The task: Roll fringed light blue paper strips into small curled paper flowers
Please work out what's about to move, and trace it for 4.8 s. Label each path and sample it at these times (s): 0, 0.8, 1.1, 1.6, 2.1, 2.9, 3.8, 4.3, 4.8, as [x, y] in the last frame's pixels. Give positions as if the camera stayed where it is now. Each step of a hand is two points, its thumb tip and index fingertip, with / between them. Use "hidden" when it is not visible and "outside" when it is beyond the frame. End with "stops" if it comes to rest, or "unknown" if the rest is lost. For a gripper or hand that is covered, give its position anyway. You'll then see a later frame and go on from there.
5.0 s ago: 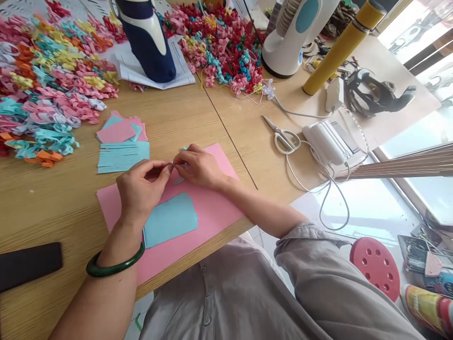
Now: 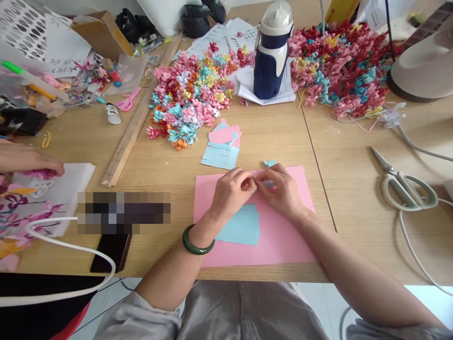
fringed light blue paper strip: [259, 180] [260, 179] [260, 178] [261, 177] [261, 177] [264, 178] [265, 174] [262, 176] [249, 176]
left hand: [248, 179]/[252, 182] [255, 178]/[262, 176] [252, 178]/[262, 176] [253, 177]/[259, 176] [251, 177]/[257, 178] [259, 177]/[265, 173] [255, 174]/[259, 176] [254, 176]/[258, 181] [253, 175]/[258, 177]
right hand: [257, 180]/[257, 184] [262, 178]/[259, 179] [262, 178]/[260, 179] [264, 177]/[262, 179] [263, 179]/[260, 181] [266, 178]/[262, 179] [277, 170]/[271, 161] unknown

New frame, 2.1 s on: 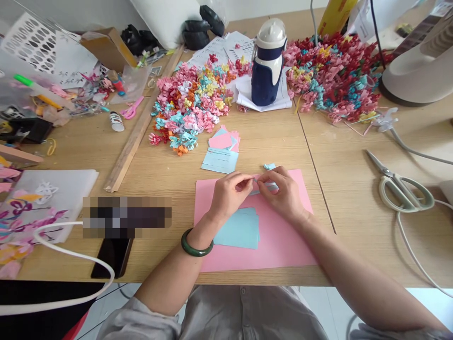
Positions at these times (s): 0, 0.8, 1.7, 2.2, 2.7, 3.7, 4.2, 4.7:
fringed light blue paper strip: [259, 180] [262, 181] [263, 177] [261, 179] [248, 179] [260, 180] [262, 180] hidden
right hand: [261, 182]/[258, 185] [264, 181]/[260, 182] [275, 173]/[268, 165] unknown

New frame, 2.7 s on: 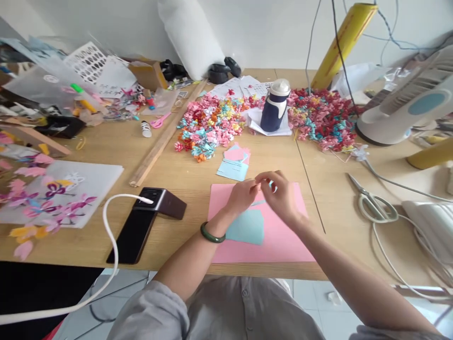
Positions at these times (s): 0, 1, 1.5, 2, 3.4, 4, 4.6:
fringed light blue paper strip: [259, 186] [268, 189] [270, 189] hidden [264, 189] stops
right hand: [264, 188]/[255, 190] [267, 189]/[265, 192] [276, 180]/[270, 169] [253, 166]/[243, 161] [265, 189]/[262, 190] [265, 191]/[260, 192] [268, 185]/[265, 189]

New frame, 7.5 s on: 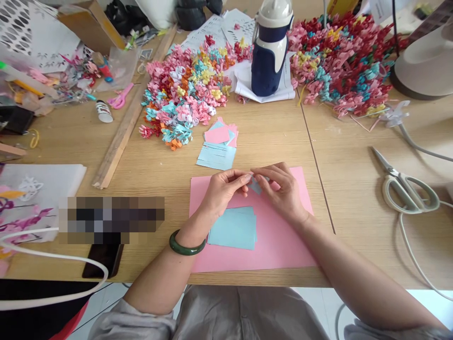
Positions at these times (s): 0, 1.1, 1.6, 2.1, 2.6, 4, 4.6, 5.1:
fringed light blue paper strip: [254, 183] [255, 180] [254, 183] [253, 184] [254, 182] [249, 173] [261, 171] [252, 180]
left hand: [252, 176]/[251, 178] [247, 170]/[250, 170] [250, 173]/[253, 178] [250, 174]/[251, 179] [250, 176]/[254, 176] [254, 176]/[253, 182] [268, 188]/[267, 196] [244, 168]/[247, 164]
right hand: [257, 176]/[249, 174] [257, 175]/[255, 175] [256, 177]/[252, 178] [257, 177]/[252, 177] [258, 175]/[254, 182] [258, 175]/[253, 175] [260, 173]/[259, 180] [259, 186]/[257, 192]

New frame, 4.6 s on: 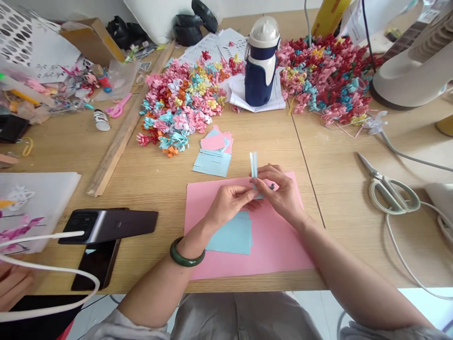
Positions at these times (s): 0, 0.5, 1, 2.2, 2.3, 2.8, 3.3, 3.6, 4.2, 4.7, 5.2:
fringed light blue paper strip: [255, 176] [246, 185] [251, 183] [246, 180] stops
left hand: [261, 192]/[260, 200] [239, 174]/[242, 169] [246, 180]/[249, 182] [247, 181]/[252, 184] [248, 182]/[251, 185] [244, 179]/[249, 179] [241, 181]/[245, 184] [239, 175]/[243, 175] [245, 184]/[250, 183] [244, 181]/[250, 181] [249, 183]/[252, 181]
right hand: [253, 178]/[253, 185] [254, 190]/[252, 197] [249, 185]/[248, 184] [247, 182]/[252, 189] [247, 183]/[253, 190] [249, 183]/[251, 187] [247, 185]/[250, 191] [249, 183]/[251, 187] stops

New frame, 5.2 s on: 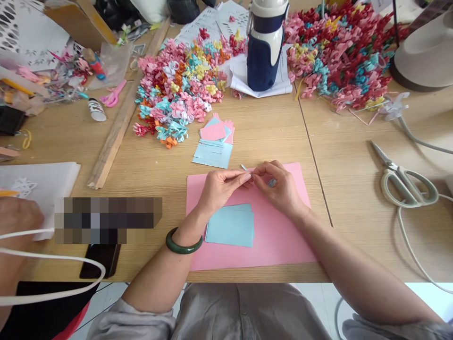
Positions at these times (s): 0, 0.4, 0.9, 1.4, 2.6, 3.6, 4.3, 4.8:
left hand: [251, 175]/[255, 173] [249, 176]/[252, 175] [245, 173]/[248, 176] [249, 174]/[253, 172] [250, 178]/[246, 180] [250, 177]/[255, 172] stops

